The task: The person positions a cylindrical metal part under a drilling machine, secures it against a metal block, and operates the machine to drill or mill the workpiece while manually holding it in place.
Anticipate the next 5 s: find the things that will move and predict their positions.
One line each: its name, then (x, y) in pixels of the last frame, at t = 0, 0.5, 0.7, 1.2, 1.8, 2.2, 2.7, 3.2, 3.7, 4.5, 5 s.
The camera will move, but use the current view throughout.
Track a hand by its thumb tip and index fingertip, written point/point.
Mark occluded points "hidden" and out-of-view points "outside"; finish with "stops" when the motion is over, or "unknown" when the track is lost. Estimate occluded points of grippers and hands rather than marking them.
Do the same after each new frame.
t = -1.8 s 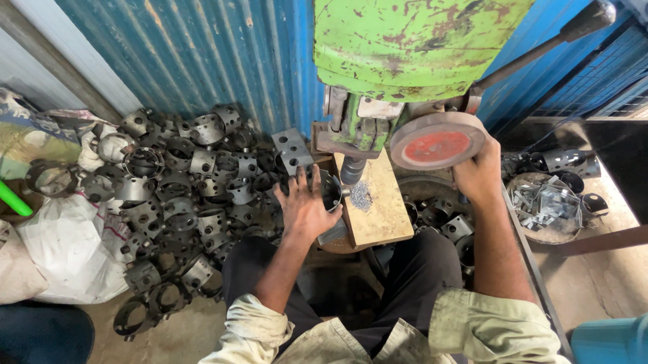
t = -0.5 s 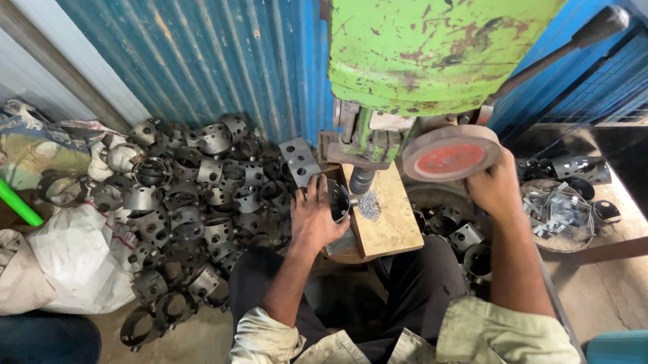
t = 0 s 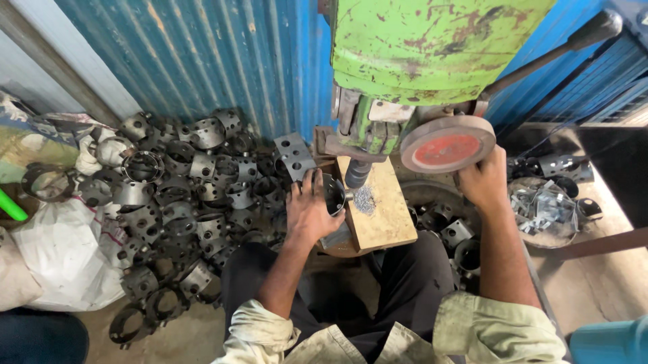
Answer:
perforated cylindrical metal ring: (328, 194) (328, 194) (327, 193) (326, 192) (325, 192) (327, 192) (324, 196) hidden hidden (172, 129) (172, 129)
drill press feed lever with black grips: (484, 98) (486, 96) (487, 96) (484, 96) (484, 97) (487, 98) (502, 128) (486, 84) (489, 92) (486, 106) (513, 98)
left hand: (341, 213)/(315, 170) (342, 212)/(315, 170) (341, 212)/(315, 170) (340, 212)/(316, 170) (340, 212)/(315, 169) (340, 211)/(316, 169) (333, 222)/(311, 172) (195, 132)/(157, 109) (397, 251)/(406, 235) (397, 268)/(402, 247) (346, 292)/(339, 260)
right hand: (461, 150)/(453, 142) (461, 150)/(453, 148) (461, 148)/(454, 142) (460, 148)/(450, 145) (458, 148)/(451, 142) (456, 148)/(452, 137) (486, 133)/(491, 144) (484, 108)/(483, 113) (474, 125)/(491, 122) (490, 122)/(475, 125) (491, 130)/(492, 133)

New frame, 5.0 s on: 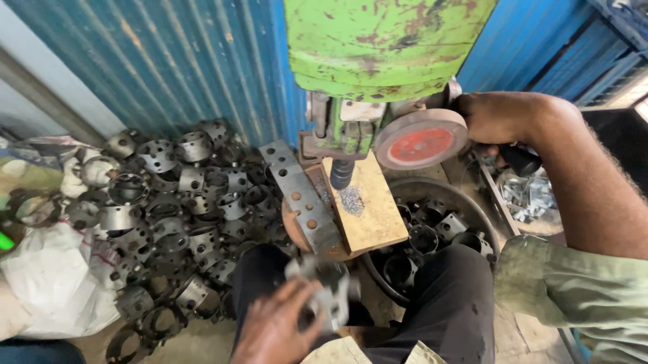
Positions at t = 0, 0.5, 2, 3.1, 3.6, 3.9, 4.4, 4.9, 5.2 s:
perforated cylindrical metal ring: (322, 293) (293, 212) (302, 208) stops
drill press feed lever with black grips: (461, 104) (436, 108) (438, 112) (436, 93) (437, 97) (432, 96) stops
left hand: (325, 314)/(317, 281) (323, 247)/(302, 222) (318, 224)/(299, 185) stops
right hand: (443, 137)/(447, 139) (444, 142)/(436, 145) (415, 143)/(434, 131) (424, 142)/(416, 139) (426, 141)/(416, 138) (421, 140)/(412, 137) (421, 143)/(414, 137) (418, 139)/(409, 125) (417, 140)/(408, 126)

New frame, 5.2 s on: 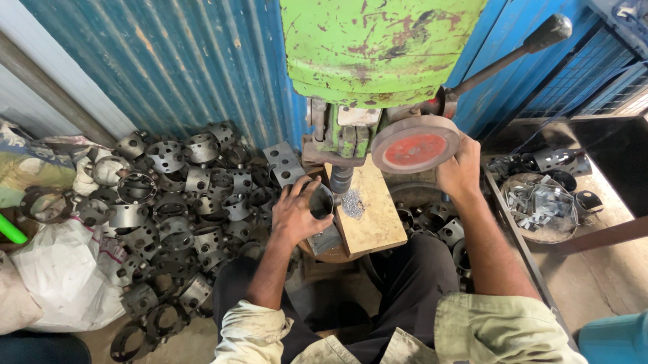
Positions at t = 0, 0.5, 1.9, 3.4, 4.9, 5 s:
drill press feed lever with black grips: (452, 97) (450, 95) (452, 96) (458, 116) (453, 96) (451, 96)
right hand: (436, 137)/(427, 123) (448, 144)/(437, 144) (435, 137)/(428, 129) (440, 136)/(450, 154) (439, 148)/(442, 128) (440, 148)/(442, 128)

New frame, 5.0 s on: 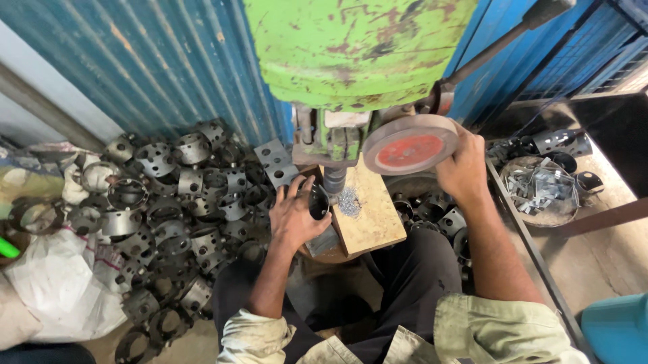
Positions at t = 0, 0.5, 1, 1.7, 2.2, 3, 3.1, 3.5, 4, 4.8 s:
drill press feed lever with black grips: (446, 89) (445, 89) (442, 90) (452, 89) (442, 95) (449, 100) (448, 99) (452, 98) (452, 101) (454, 113)
left hand: (328, 215)/(310, 175) (328, 215)/(310, 176) (329, 213)/(312, 176) (333, 215)/(315, 176) (331, 220)/(311, 182) (329, 217)/(314, 177) (329, 216)/(313, 176) (331, 217)/(315, 176) (330, 216)/(314, 175) (335, 227)/(317, 172)
right hand: (436, 143)/(437, 123) (436, 136)/(436, 129) (433, 158)/(442, 116) (438, 150)/(436, 134) (437, 149)/(437, 131) (438, 156)/(434, 139) (439, 156)/(435, 137) (439, 156)/(436, 141) (436, 156)/(430, 144) (448, 146)/(441, 120)

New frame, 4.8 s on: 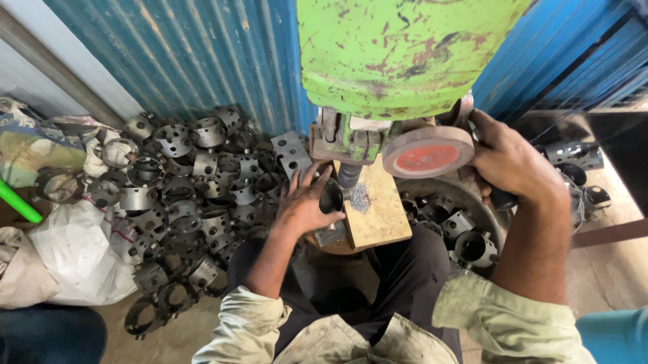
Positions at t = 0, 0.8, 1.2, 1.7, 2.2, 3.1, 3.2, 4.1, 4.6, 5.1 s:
drill press feed lever with black grips: (471, 116) (466, 116) (469, 114) (469, 113) (468, 115) (467, 114) (467, 114) (465, 110) (472, 101) (473, 103)
left hand: (342, 220)/(328, 165) (337, 216)/(317, 158) (334, 218)/(314, 168) stops
right hand: (462, 149)/(457, 123) (469, 155)/(460, 113) (472, 153)/(460, 115) (465, 150)/(458, 113) (464, 151)/(460, 112) (464, 150)/(448, 132) (465, 150)/(453, 129) (471, 152)/(451, 138) (453, 151)/(444, 139) (457, 156)/(451, 134)

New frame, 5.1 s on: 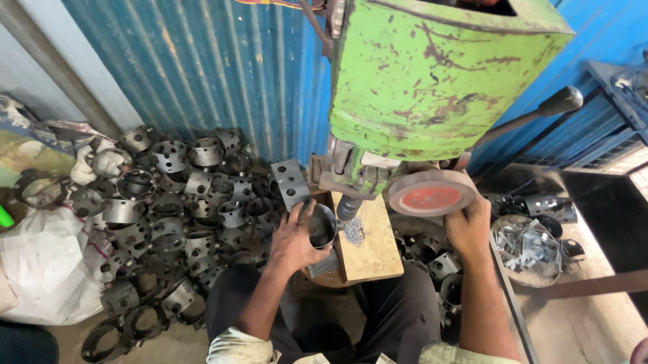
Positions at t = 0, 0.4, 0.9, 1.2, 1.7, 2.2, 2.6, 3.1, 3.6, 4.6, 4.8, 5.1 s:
perforated cylindrical metal ring: (318, 225) (317, 226) (316, 224) (314, 226) (319, 225) (318, 231) (320, 220) (317, 239) (312, 225) stops
drill press feed lever with black grips: (468, 152) (463, 152) (466, 147) (461, 146) (475, 148) (465, 149) (471, 146) (458, 154) (466, 148) (462, 144) (460, 143) (454, 142)
left hand: (327, 249)/(311, 199) (328, 249)/(311, 199) (327, 246)/(310, 197) (325, 247)/(308, 198) (330, 247)/(314, 197) (328, 252)/(309, 204) (332, 242)/(314, 193) (330, 261)/(309, 214) (324, 248)/(307, 199) stops
right hand: (452, 198)/(447, 177) (448, 196)/(446, 175) (447, 194)/(443, 176) (441, 195)/(438, 177) (450, 197)/(447, 192) (446, 198)/(445, 186) (451, 198)/(453, 177) (445, 206)/(449, 182) (445, 197)/(444, 190) (445, 199)/(443, 184) (444, 201)/(441, 188) (438, 192)/(433, 181)

